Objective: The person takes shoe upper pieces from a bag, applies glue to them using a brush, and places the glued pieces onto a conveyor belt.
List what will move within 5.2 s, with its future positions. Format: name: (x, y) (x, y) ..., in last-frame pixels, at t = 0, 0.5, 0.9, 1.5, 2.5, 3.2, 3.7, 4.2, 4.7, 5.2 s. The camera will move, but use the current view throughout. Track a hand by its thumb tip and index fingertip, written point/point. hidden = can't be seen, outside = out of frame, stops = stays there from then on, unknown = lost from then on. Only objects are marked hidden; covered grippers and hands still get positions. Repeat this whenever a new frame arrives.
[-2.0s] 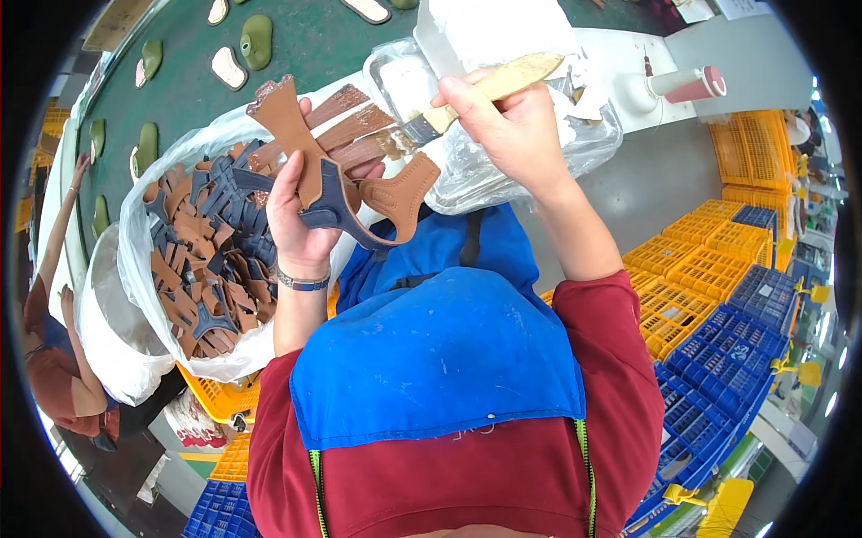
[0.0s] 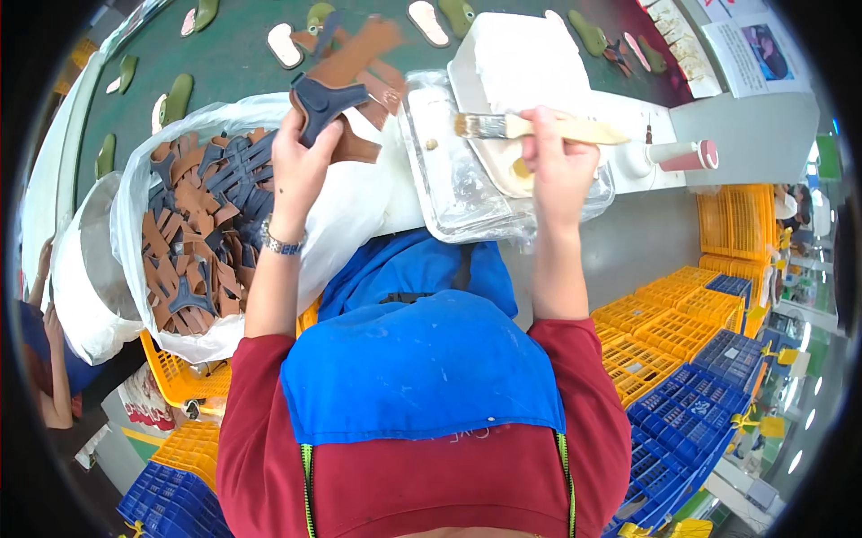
wooden-handled glue brush: (539, 129) (560, 80) (445, 72) (652, 151) (605, 198) (529, 162) (515, 141) (442, 124) (423, 122) (590, 161)
brown and navy sandal upper: (343, 91) (339, 171) (363, 231) outside hidden hidden hidden hidden hidden hidden
brown and navy sandal upper: hidden hidden hidden hidden hidden hidden (202, 264) (194, 258) (357, 209) (378, 240)
left hand: (333, 124)/(312, 91) (300, 118)/(313, 95) (329, 136)/(351, 122) outside (249, 226)/(237, 194) (210, 248)/(190, 225) (178, 284)/(168, 270) (188, 287)/(158, 263) (277, 159)/(338, 153) (386, 222)/(390, 205)
right hand: (535, 112)/(519, 116) (581, 58)/(552, 64) (417, 67)/(418, 69) (663, 142)/(651, 142) (617, 191)/(607, 191) (541, 149)/(529, 154) (528, 131)/(509, 125) (437, 132)/(437, 112) (399, 163)/(420, 125) (602, 161)/(589, 153)

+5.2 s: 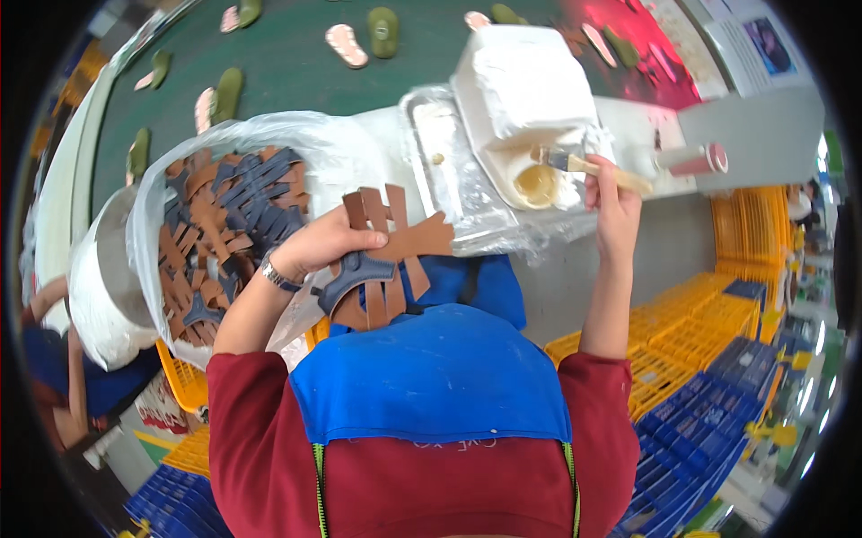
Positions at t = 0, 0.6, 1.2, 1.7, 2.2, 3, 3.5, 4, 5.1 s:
wooden-handled glue brush: (590, 168) (589, 175) (573, 159) (510, 150) (492, 131) (476, 131) (529, 125) (515, 134) (491, 140)
brown and navy sandal upper: (381, 256) (373, 246) (387, 252) (394, 265) (398, 276) (395, 205) (384, 231) (379, 232) (365, 196)
left hand: (388, 238)/(393, 221) (378, 235)/(380, 211) (399, 238)/(405, 208) (410, 253)/(422, 220) (416, 265)/(432, 235) (380, 205)/(402, 172) (375, 208)/(390, 176) (365, 214)/(387, 167) (340, 191)/(381, 157)
right hand: (602, 167)/(589, 160) (591, 166)/(581, 174) (606, 146)/(578, 143) (492, 149)/(487, 152) (473, 129)/(467, 133) (453, 145)/(465, 118) (537, 109)/(509, 114) (503, 115)/(495, 135) (489, 119)/(474, 128)

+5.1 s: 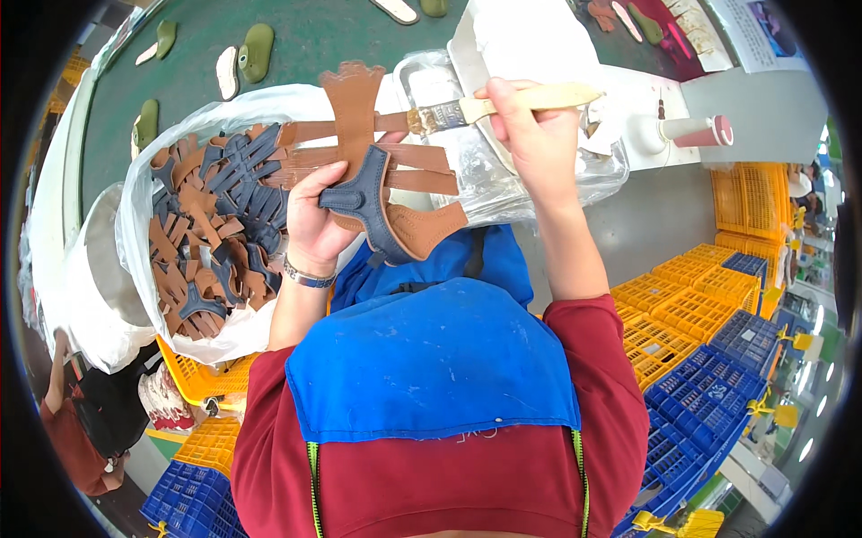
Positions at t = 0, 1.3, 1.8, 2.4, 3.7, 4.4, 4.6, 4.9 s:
wooden-handled glue brush: (501, 105) (436, 80) (461, 88) (467, 84) (438, 139) (413, 80) (416, 63) (530, 48)
brown and navy sandal upper: (364, 168) (269, 137) (284, 135) (285, 132) (298, 131) (356, 104) (364, 77) (338, 161)
left hand: (337, 164)/(380, 126) (284, 162)/(294, 142) (299, 162)/(307, 140) (295, 155)/(316, 140) (327, 155)/(344, 144) (384, 141)/(318, 91) (363, 128)/(353, 82) (310, 106)/(323, 73)
right hand: (499, 83)/(482, 93) (448, 77)/(437, 63) (452, 79)/(441, 86) (476, 66)/(460, 72) (419, 141)/(421, 143) (387, 115)/(388, 93) (378, 101)/(384, 72) (527, 45)/(510, 26)

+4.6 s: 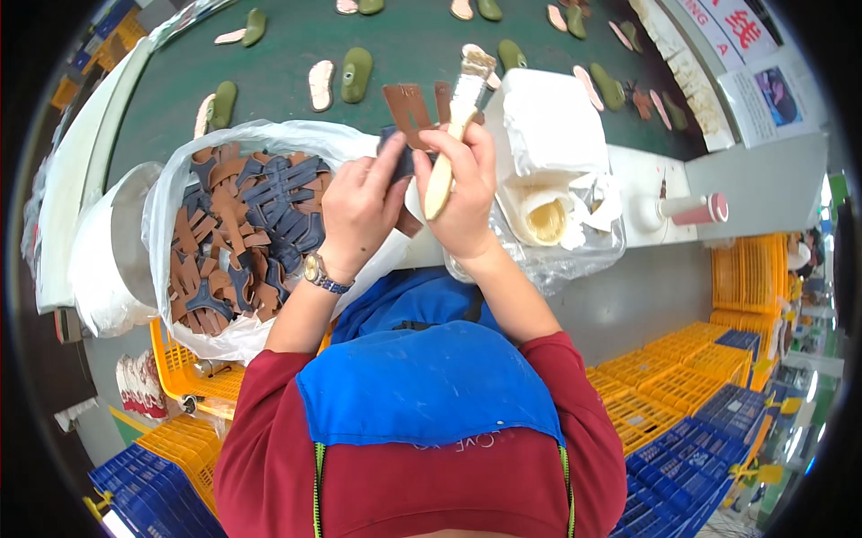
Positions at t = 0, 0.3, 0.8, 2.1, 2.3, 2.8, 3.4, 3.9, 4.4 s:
wooden-handled glue brush: (455, 132) (546, 131) (515, 157) (649, 272) (641, 257) (599, 225) (503, 164) (489, 172) (457, 129)
brown and navy sandal upper: (411, 134) (378, 200) (402, 242) (581, 76) (581, 76) hidden hidden hidden hidden
brown and navy sandal upper: hidden hidden hidden hidden hidden (235, 244) (241, 217) (349, 218) (377, 219)
left hand: (401, 177)/(402, 137) (364, 148)/(378, 123) (416, 164)/(430, 167) (366, 76)/(363, 65) (250, 176)/(248, 160) (221, 265)/(214, 230) (211, 257)/(206, 232) (318, 249)/(326, 236) (312, 207)/(349, 174)
right hand: (420, 157)/(431, 135) (543, 129)/(533, 110) (487, 141)/(489, 137) (658, 268)/(651, 262) (655, 254)/(647, 247) (609, 216)/(601, 210) (517, 165)/(501, 150) (453, 177)/(478, 159) (435, 162)/(462, 134)

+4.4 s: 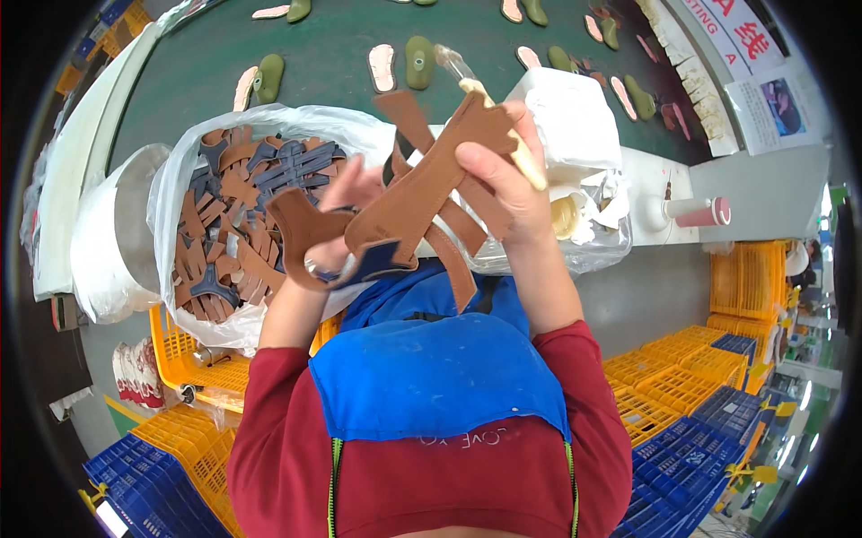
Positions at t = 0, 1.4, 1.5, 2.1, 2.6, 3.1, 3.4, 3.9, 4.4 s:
wooden-handled glue brush: (494, 118) (599, 237) (597, 237) (583, 201) (559, 198) (554, 173) (551, 169) (577, 179) (583, 178)
brown and navy sandal upper: (404, 202) (419, 221) (419, 221) (448, 259) (447, 266) (452, 272) (452, 274) (454, 220) (454, 212)
left hand: (339, 186)/(374, 158) (427, 196)/(433, 176) (428, 197)/(434, 177) (462, 239)/(474, 223) (467, 244)/(478, 232) (484, 241)/(488, 245) (495, 238)/(500, 251) (458, 202)/(467, 203) (459, 199)/(464, 187)
right hand: (473, 148)/(498, 123) (601, 221)/(595, 231) (597, 225)/(591, 235) (571, 190)/(562, 197) (552, 189)/(545, 192) (539, 168)/(533, 172) (542, 155)/(533, 160) (575, 177)/(570, 159) (571, 168)/(572, 164)

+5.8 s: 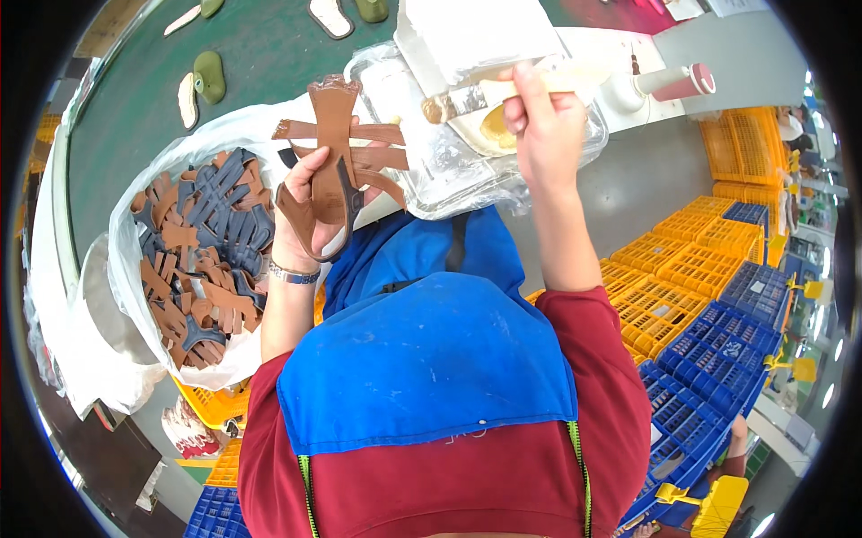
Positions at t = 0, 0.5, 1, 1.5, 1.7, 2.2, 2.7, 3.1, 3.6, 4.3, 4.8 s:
wooden-handled glue brush: (512, 90) (483, 91) (500, 87) (498, 97) (490, 117) (473, 129) (381, 128) (368, 81) (353, 104) (474, 85) (445, 93)
brown and navy sandal upper: (334, 161) (330, 167) (316, 162) (312, 159) (318, 158) (312, 169) (329, 134) (322, 138) (342, 84) (311, 81) (299, 82)
left hand: (323, 152)/(354, 125) (320, 157)/(347, 119) (298, 145)/(325, 106) (295, 145)/(320, 106) (295, 141)/(337, 110) (287, 153)/(325, 120) (317, 133)/(348, 114) (283, 173)/(337, 138) (299, 126)/(312, 105) (332, 123)/(291, 98) (323, 126)/(280, 101)
right hand: (522, 68)/(501, 78) (467, 79)/(461, 86) (495, 69)/(478, 81) (492, 81)/(478, 92) (491, 98)/(471, 104) (455, 124)/(449, 126) (345, 156)/(350, 127) (347, 109)/(353, 92) (335, 145)/(331, 113) (467, 60)/(448, 70) (420, 80)/(422, 89)

